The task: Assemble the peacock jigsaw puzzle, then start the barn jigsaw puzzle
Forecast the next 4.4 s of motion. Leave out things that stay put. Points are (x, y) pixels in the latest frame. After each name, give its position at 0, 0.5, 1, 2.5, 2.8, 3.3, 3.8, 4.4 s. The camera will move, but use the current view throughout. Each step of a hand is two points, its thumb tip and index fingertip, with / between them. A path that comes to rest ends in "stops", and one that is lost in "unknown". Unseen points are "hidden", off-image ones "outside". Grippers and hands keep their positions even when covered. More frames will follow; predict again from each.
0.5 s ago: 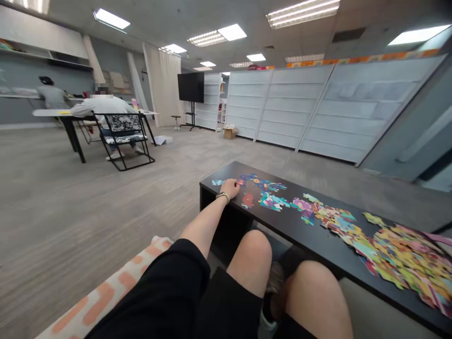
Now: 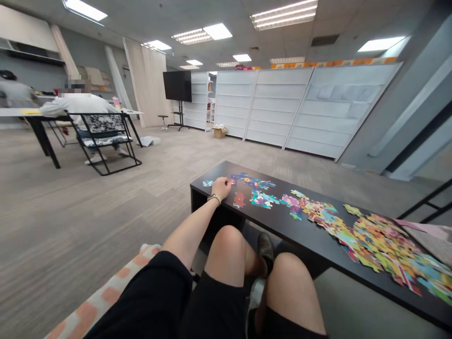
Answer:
small dark blue corner puzzle piece: (243, 174) (243, 174) (243, 174) (243, 174) (243, 174) (276, 175) (280, 185) (281, 185)
left hand: (233, 183)/(231, 179) (250, 183)/(253, 183) (265, 187)/(264, 183) (264, 184)/(268, 182) stops

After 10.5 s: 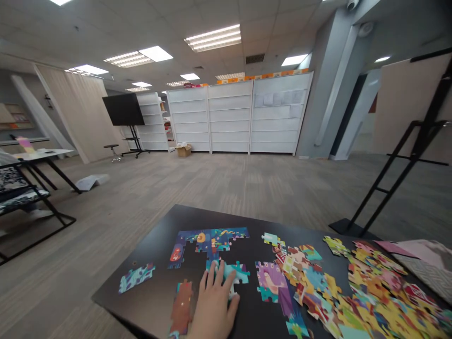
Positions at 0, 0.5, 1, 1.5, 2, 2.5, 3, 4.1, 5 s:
pink and purple peacock puzzle section: (275, 283) (275, 283) (252, 269) (253, 269) (249, 273) (248, 272) (248, 268) stops
left hand: (233, 295)/(237, 272) (218, 292)/(224, 271) (216, 291)/(220, 270) (217, 292)/(220, 271) (195, 275)/(198, 259) (196, 278)/(198, 264) (204, 279)/(204, 266) stops

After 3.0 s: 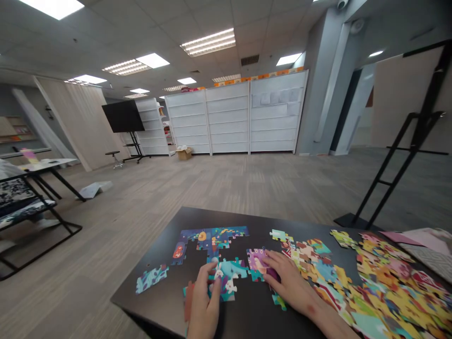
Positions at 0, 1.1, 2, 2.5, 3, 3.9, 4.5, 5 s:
pink and purple peacock puzzle section: (260, 265) (260, 264) (262, 265) (263, 265) (264, 258) (253, 251) stops
left hand: (218, 276)/(216, 264) (219, 277)/(217, 264) (221, 276)/(218, 265) (221, 278)/(221, 266) (230, 287)/(235, 276) (230, 290)/(237, 279) (231, 292)/(237, 280) (237, 266)/(238, 250)
right hand: (265, 274)/(260, 259) (271, 267)/(262, 257) (267, 281)/(263, 259) (267, 278)/(264, 262) (267, 268)/(265, 255) (254, 257)/(256, 251) (256, 262)/(254, 241) (260, 256)/(255, 235)

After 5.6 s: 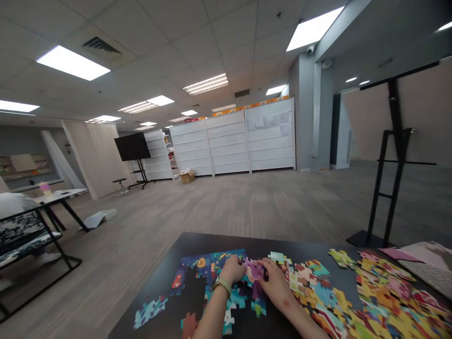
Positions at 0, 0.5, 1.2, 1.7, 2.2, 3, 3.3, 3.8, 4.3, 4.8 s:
pink and purple peacock puzzle section: (254, 273) (243, 269) (234, 272) (230, 274) (230, 272) (232, 272) (231, 272) (232, 272) (229, 266) (230, 267)
left hand: (248, 265)/(244, 262) (241, 265)/(238, 262) (236, 293)/(229, 265) (233, 288)/(229, 266) (231, 284)/(229, 268) (227, 283)/(231, 271) (229, 281)/(233, 270) (237, 282)/(240, 265) (225, 277)/(226, 259) (228, 276)/(232, 264)
right hand: (263, 278)/(255, 263) (252, 273)/(244, 258) (249, 292)/(246, 272) (262, 324)/(247, 278) (256, 305)/(247, 289) (247, 290)/(243, 275) (243, 285)/(241, 268) (237, 284)/(237, 263) (235, 271)/(236, 257) (235, 271)/(236, 254)

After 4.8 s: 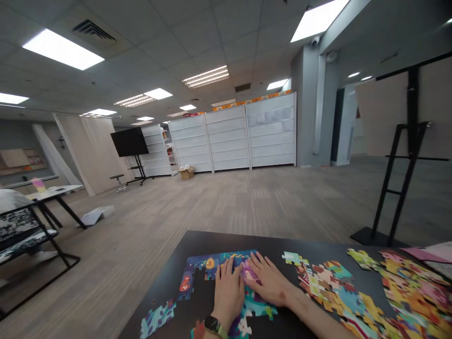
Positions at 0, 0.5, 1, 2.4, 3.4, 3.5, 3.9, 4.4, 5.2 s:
pink and purple peacock puzzle section: (249, 273) (256, 281) stops
brown puzzle piece: (198, 329) (198, 329) (198, 329) (204, 332) (199, 305) (200, 305) (204, 293) stops
left hand: (241, 280)/(245, 266) (229, 267)/(228, 255) (213, 309)/(212, 283) outside/(209, 329) (196, 317)/(201, 315) (195, 319)/(200, 318) (197, 308)/(203, 293) (194, 302)/(204, 292) outside
right hand: (249, 275)/(248, 255) (239, 291)/(239, 263) (265, 281)/(258, 259) (276, 314)/(264, 302) stops

